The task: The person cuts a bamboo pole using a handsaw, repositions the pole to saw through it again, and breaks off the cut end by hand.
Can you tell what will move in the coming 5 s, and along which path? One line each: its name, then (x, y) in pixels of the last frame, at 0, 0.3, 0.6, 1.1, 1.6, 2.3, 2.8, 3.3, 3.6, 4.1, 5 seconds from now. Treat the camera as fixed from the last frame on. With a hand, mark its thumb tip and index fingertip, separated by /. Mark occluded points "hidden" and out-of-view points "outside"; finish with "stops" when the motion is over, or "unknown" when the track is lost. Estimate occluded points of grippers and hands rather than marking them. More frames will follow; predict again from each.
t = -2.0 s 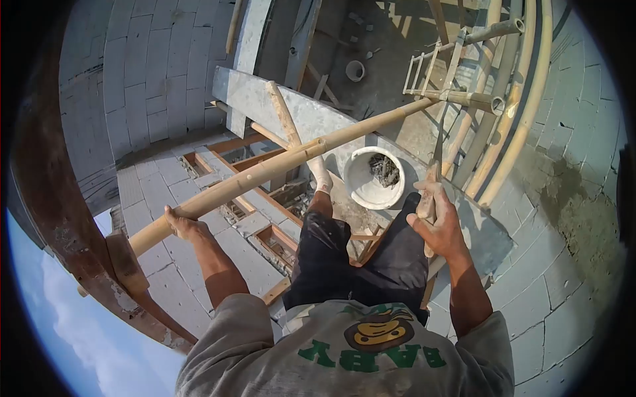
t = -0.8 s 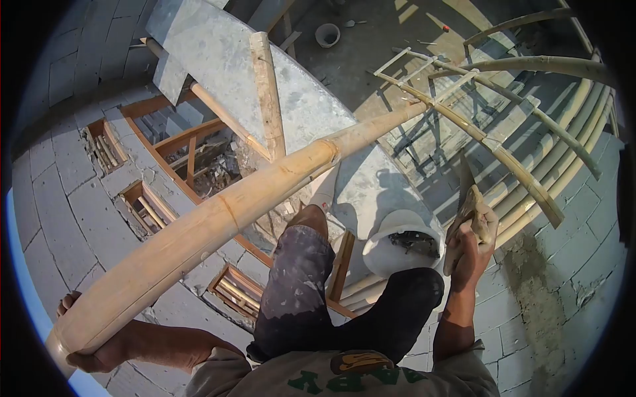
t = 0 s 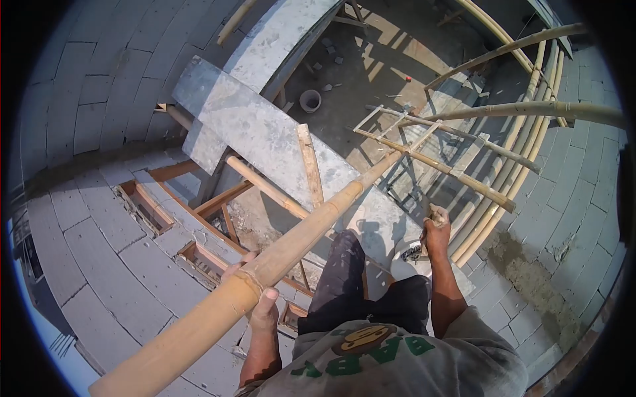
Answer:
long bamboo pole with notched end: (288, 250) (251, 277) (202, 226) (176, 200) (140, 127) outside (142, 29) (136, 27) (132, 23) (131, 22) (153, 33)
handsaw with wooden handle: (433, 210) (438, 212) (452, 203) (469, 207) (456, 225) (443, 212) (290, 144) (245, 75) (176, 41) (136, 39) (121, 36)
left hand: (275, 293)/(237, 261) (283, 286)/(246, 255) (294, 233)/(258, 206) (225, 205)/(207, 172) (64, 83)/(65, 84) outside (111, 22)/(123, 17) (109, 28)/(121, 23) (108, 30)/(124, 25) (111, 42)/(121, 20) (117, 41)/(128, 32)
right hand: (426, 221)/(430, 206) (431, 222)/(436, 206) (444, 214)/(448, 197) (456, 223)/(462, 201) (443, 241)/(450, 221) (423, 222)/(438, 204) (274, 163)/(293, 140) (224, 89)/(248, 71) (161, 58)/(182, 42) (117, 64)/(134, 56) (105, 62)/(117, 57)

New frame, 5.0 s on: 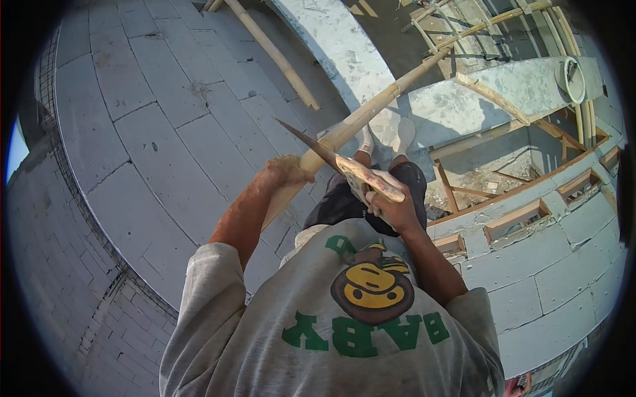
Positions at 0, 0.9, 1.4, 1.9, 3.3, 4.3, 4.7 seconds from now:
long bamboo pole with notched end: (338, 136) (332, 132) (328, 132) (329, 128) (324, 132) (322, 134) (327, 139)
handsaw with wooden handle: (340, 164) (354, 164) (337, 148) (333, 144) (350, 151) (368, 162) (368, 166)
left hand: (311, 183)/(298, 170) (299, 177)/(289, 160) (299, 179)/(289, 161) (297, 173)/(288, 156) (285, 177)/(280, 164) (289, 178)/(283, 162) (294, 179)/(289, 167)
right hand: (372, 195)/(367, 179) (387, 192)/(382, 180) (373, 171)/(364, 160) (366, 167)/(358, 157) (383, 169)/(373, 158) (397, 183)/(390, 168) (396, 184)/(386, 168)

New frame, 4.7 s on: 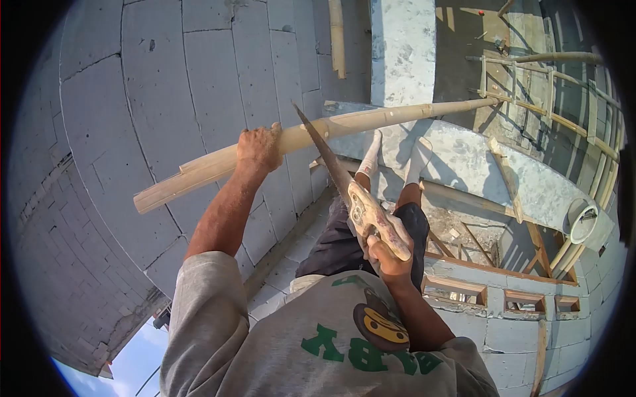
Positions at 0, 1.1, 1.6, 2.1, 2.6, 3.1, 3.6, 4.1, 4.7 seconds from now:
long bamboo pole with notched end: (330, 127) (329, 125) (327, 129) (332, 125) (335, 126) (301, 137) (300, 137) (301, 136) (352, 123)
handsaw with wooden handle: (352, 191) (338, 166) (350, 196) (320, 132) (311, 125) (311, 125) (310, 122) (319, 134) (324, 134)
left hand: (273, 150)/(274, 134) (272, 151)/(274, 136) (272, 153)/(273, 138) (272, 150)/(273, 133) (273, 160)/(274, 142) (272, 161)/(260, 132) (257, 166)/(251, 145) (255, 166)/(252, 144) (276, 162)/(271, 143)
right hand: (368, 227)/(369, 204) (359, 209)/(358, 191) (360, 218)/(360, 197) (346, 177)/(346, 169) (328, 156)/(329, 142) (328, 151)/(328, 138) (328, 147)/(326, 140) (341, 167)/(339, 156) (340, 163)/(341, 152)

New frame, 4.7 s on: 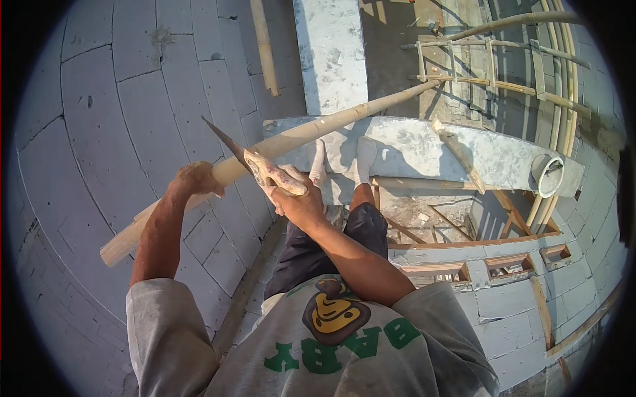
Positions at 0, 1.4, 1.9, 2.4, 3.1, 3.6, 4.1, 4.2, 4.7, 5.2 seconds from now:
long bamboo pole with notched end: (283, 142) (263, 148) (259, 156) (254, 155) (267, 149) (224, 172) stops
handsaw with wooden handle: (251, 164) (246, 159) (262, 187) (290, 213) (241, 161) (238, 157) (243, 161) (247, 172) (269, 189) (292, 208)
left hand: (219, 197)/(212, 179) (217, 194)/(213, 175) (219, 199)/(216, 179) (218, 199)/(217, 177) (228, 186)/(213, 161) (165, 200)/(171, 194) (168, 202)/(174, 191) (168, 204)/(174, 191) (166, 198)/(173, 187) (167, 199)/(174, 186)
right hand: (272, 188)/(271, 177) (276, 198)/(273, 183) (292, 224)/(290, 207) (312, 245)/(308, 225) (264, 180)/(261, 171) (260, 175)/(258, 167) (270, 188)/(268, 181) (274, 203)/(273, 191) (301, 224)/(298, 208) (314, 243)/(310, 221)

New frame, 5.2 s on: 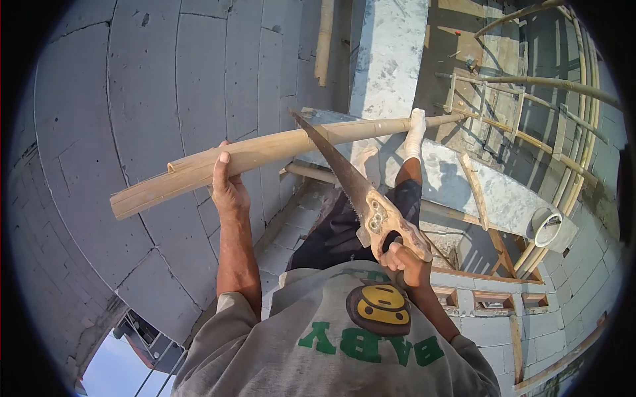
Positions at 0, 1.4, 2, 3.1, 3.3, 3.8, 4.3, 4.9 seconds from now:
long bamboo pole with notched end: (300, 141) (330, 134) hidden (328, 128) (328, 128) (334, 129) (330, 127) (330, 125)
handsaw with wooden handle: (368, 201) (342, 169) (371, 216) (355, 191) (340, 166) (347, 168) (355, 195) (343, 158)
right hand: (384, 239)/(380, 218) (368, 219)/(367, 210) (389, 248)/(383, 225) (379, 234)/(376, 214) (363, 210)/(363, 204) (366, 215)/(364, 206) (368, 235)/(368, 212) (362, 205)/(359, 186)

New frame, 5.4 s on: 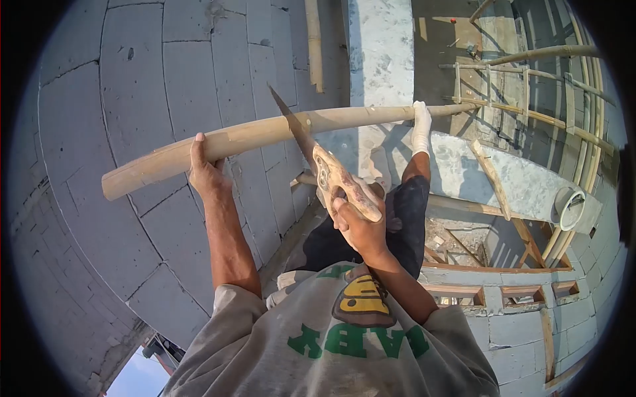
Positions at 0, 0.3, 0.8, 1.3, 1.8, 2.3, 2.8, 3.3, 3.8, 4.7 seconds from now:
handsaw with wooden handle: (317, 157) (342, 188) (313, 153) (321, 180) (306, 135) (306, 139) (325, 173) (346, 204) (323, 170) (315, 156)
right hand: (344, 207)/(343, 183) (360, 230)/(359, 205) (335, 192)/(333, 175) (357, 235)/(354, 210) (330, 180)/(326, 164) (330, 188)/(328, 166) (350, 216)/(348, 194) (360, 236)/(359, 210) (345, 207)/(343, 191) (341, 198)/(338, 181)

